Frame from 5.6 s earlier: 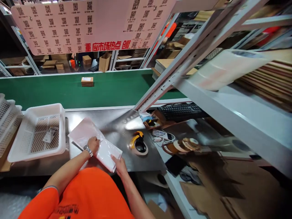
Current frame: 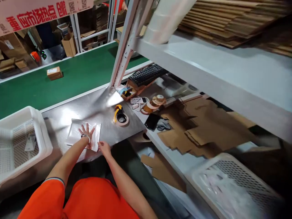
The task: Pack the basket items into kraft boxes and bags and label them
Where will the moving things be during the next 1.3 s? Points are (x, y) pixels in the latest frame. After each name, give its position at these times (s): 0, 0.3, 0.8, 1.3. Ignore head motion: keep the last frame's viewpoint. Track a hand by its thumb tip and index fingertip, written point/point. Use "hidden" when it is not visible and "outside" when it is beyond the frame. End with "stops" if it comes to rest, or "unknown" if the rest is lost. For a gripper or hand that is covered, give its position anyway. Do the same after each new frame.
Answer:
left hand: (90, 149)/(93, 128) (90, 146)/(94, 128) (90, 145)/(92, 126) (93, 147)/(94, 138)
right hand: (97, 141)/(97, 143) (96, 143)/(95, 143) (92, 142)/(90, 142) (94, 138)/(91, 134)

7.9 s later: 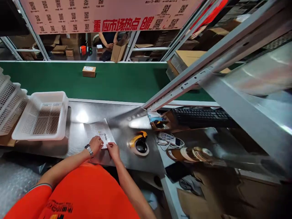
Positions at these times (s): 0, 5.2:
white bubble mailer: (99, 134) (95, 87)
white shipping label: (104, 137) (94, 88)
left hand: (104, 146)/(103, 146) (83, 134)/(78, 130)
right hand: (106, 144)/(108, 144) (110, 139)/(108, 141)

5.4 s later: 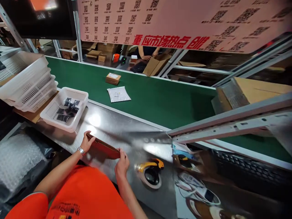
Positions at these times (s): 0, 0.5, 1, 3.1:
yellow tape dispenser: (151, 173) (151, 173) (151, 173) (111, 153)
left hand: (94, 137)/(91, 131) (95, 141)/(95, 129) (100, 155)/(96, 137) unknown
right hand: (121, 148)/(118, 148) (115, 145)/(116, 144) (103, 146)/(107, 144) (116, 148)/(114, 149)

